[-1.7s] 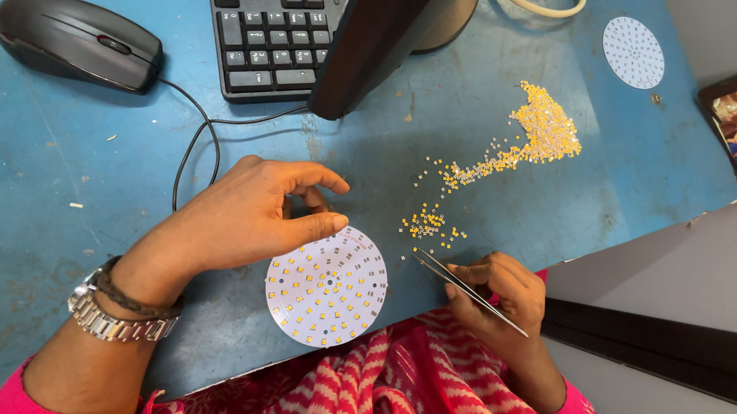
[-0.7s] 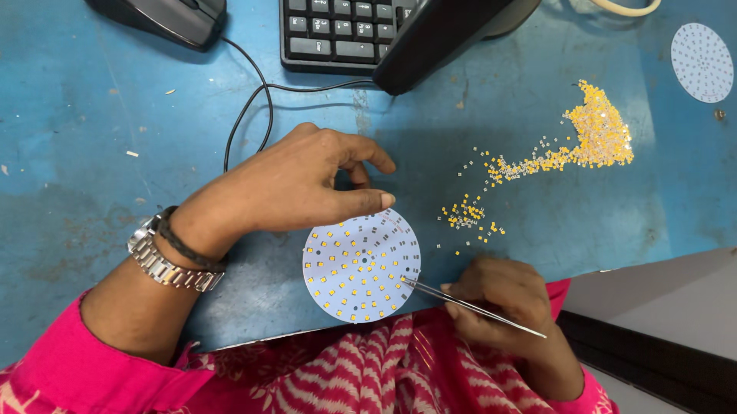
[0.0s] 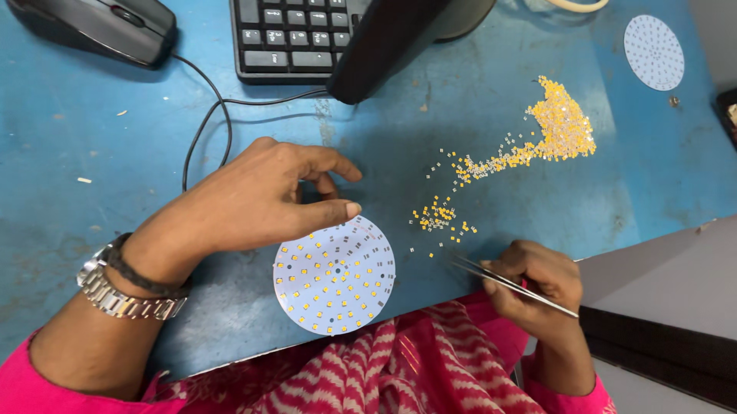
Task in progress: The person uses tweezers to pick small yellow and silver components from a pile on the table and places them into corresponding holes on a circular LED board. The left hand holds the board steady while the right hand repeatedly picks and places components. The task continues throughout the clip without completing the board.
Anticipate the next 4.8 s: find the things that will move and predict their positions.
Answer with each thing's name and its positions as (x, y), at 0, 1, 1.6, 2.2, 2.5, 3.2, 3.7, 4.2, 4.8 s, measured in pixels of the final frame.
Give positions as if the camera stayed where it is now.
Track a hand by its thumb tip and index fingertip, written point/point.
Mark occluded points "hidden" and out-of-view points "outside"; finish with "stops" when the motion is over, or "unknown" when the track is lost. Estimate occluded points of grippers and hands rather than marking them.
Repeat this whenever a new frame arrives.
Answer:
metal tweezers: (515, 286) (467, 296) (463, 285) (522, 260) (518, 261) (458, 317) (525, 283) (510, 287) (442, 350)
right hand: (482, 274)/(496, 274) (443, 296)/(457, 288) (438, 289)/(452, 279) (500, 255)/(513, 255) (494, 255)/(507, 255) (429, 308)/(445, 302) (499, 268)/(517, 269) (483, 276)/(499, 276) (418, 335)/(430, 325)

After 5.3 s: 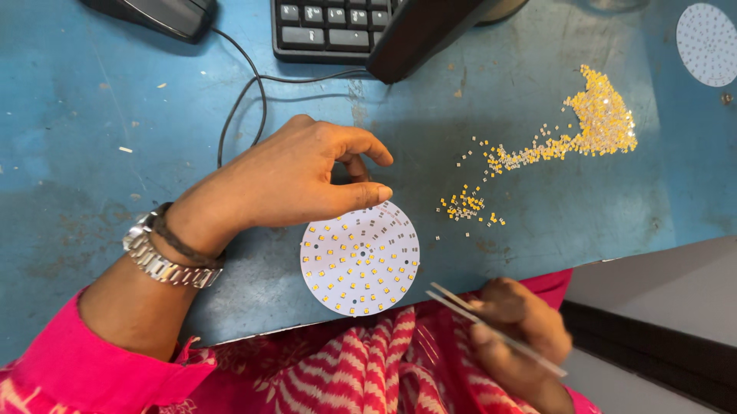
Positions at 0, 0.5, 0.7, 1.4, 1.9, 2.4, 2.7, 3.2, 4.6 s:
metal tweezers: (496, 331) (570, 303) (550, 308) (534, 340) (514, 242) (497, 237) (496, 238) (461, 289) (474, 294)
round white LED board, partly filled: (360, 256) (372, 276) (372, 276) (368, 253) (357, 222) (358, 218) (360, 219) stops
left hand: (381, 200)/(381, 164) (289, 262)/(286, 212) (262, 336)/(268, 266) (353, 181)/(343, 170) (357, 147)/(358, 128) (367, 146)/(364, 130) (367, 151)/(365, 131) (367, 152)/(364, 135) (364, 157)/(360, 139)
right hand: (473, 323)/(480, 313) (571, 296)/(557, 311) (553, 301)/(543, 314) (509, 326)/(520, 322) (490, 224)/(499, 226) (473, 216)/(486, 215) (473, 220)/(487, 216) (437, 273)/(450, 273) (449, 281)/(461, 279)

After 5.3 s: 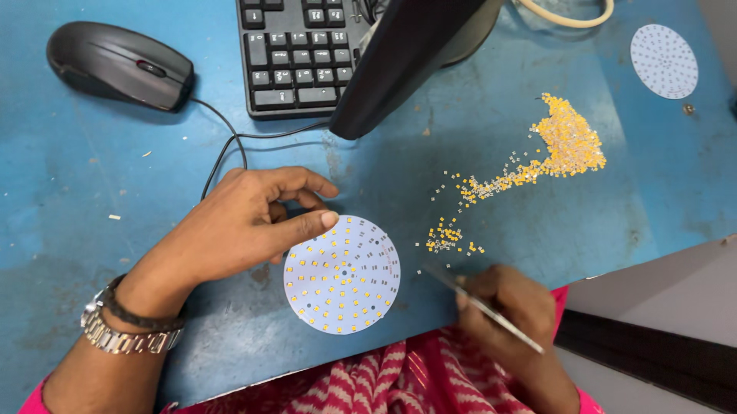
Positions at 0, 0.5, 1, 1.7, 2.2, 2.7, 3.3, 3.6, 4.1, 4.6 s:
metal tweezers: (485, 308) (486, 296) (468, 312) (493, 287) (487, 286) (485, 282) (460, 301) (475, 294) (504, 256) (446, 301)
right hand: (456, 295)/(470, 299) (464, 280)/(476, 281) (443, 310)/(452, 302) (466, 273)/(478, 267) (461, 277)/(473, 268) (462, 273)/(471, 265) (439, 305)/(440, 290) (452, 285)/(459, 274) (478, 244)/(485, 240) (425, 304)/(431, 291)

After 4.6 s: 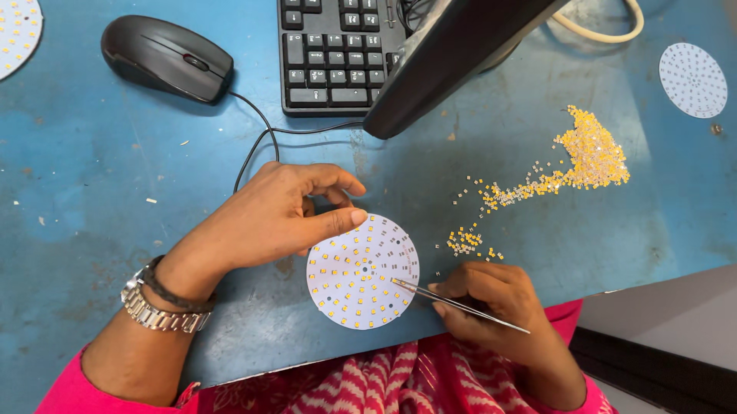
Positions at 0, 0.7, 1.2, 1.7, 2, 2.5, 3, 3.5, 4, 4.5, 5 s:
metal tweezers: (462, 306) (534, 267) (525, 261) (533, 270) (489, 300) (504, 291) (529, 261) (509, 285) (472, 310) (538, 269) (525, 268)
round white LED board, partly filled: (363, 271) (360, 273) (360, 272) (362, 275) (364, 278) (363, 279) (362, 284) (365, 292) stops
left hand: (358, 219)/(356, 197) (357, 222)/(354, 201) (354, 222)/(354, 203) (359, 225)/(359, 199) (362, 227)/(360, 203) (360, 228)/(360, 201) (361, 238)/(367, 203) (367, 250)/(373, 211) (372, 256)/(375, 220) stops
right hand: (441, 308)/(448, 296) (510, 256)/(516, 252) (502, 254)/(512, 246) (504, 263)/(511, 259) (468, 304)/(473, 293) (480, 287)/(486, 278) (502, 253)/(512, 249) (480, 283)/(488, 276) (448, 318)/(453, 304) (502, 258)/(508, 256) (494, 259)/(502, 251)

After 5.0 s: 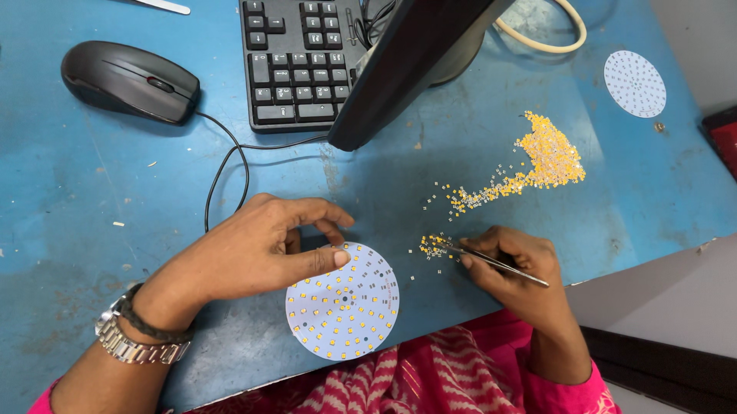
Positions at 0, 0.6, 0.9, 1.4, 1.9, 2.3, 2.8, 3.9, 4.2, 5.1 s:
metal tweezers: (495, 262) (496, 266) (495, 265) (460, 297) (441, 293) (441, 292) (512, 260) (492, 278) (486, 281) (467, 299)
right hand: (467, 256)/(473, 248) (469, 259)/(474, 252) (468, 258)/(472, 250) (437, 299)/(445, 289) (420, 303)/(423, 292) (420, 302)/(419, 290) (476, 265)/(486, 260) (463, 268)/(469, 263) (460, 273)/(466, 266) (443, 306)/(452, 294)

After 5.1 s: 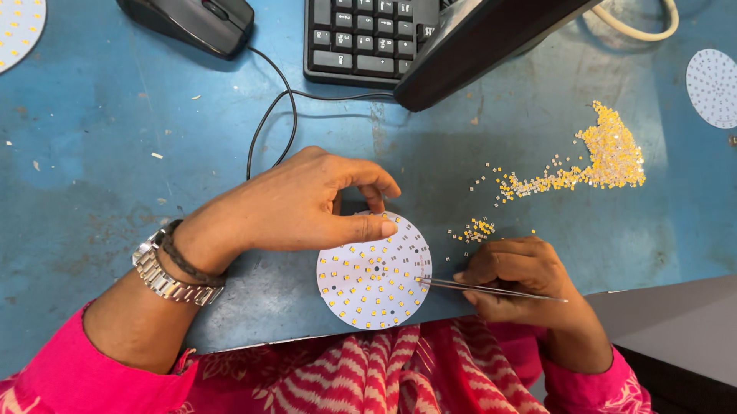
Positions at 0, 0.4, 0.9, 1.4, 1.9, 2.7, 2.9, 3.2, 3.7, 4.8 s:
metal tweezers: (493, 290) (513, 276) (525, 263) (501, 288) (492, 287) (537, 260) (494, 274) (489, 264) (484, 263) (672, 304)
round white LED board, partly filled: (374, 270) (373, 270) (370, 265) (370, 266) (371, 266) (371, 265) (373, 265) (373, 268) (372, 268) (386, 318)
left hand: (390, 235)/(391, 197) (388, 232)/(389, 197) (382, 231)/(390, 194) (382, 233)/(388, 197) (382, 232)/(390, 195) (382, 230)/(390, 194) (386, 232)/(390, 195) (384, 235)/(388, 198) (382, 233)/(385, 198) (405, 413)/(405, 369)
right hand: (466, 293)/(479, 283) (484, 274)/(495, 265) (500, 259)/(512, 252) (480, 292)/(488, 281) (474, 290)/(478, 277) (497, 255)/(507, 249) (474, 279)/(475, 267) (474, 275)/(463, 260) (471, 275)/(466, 258) (684, 293)/(661, 301)

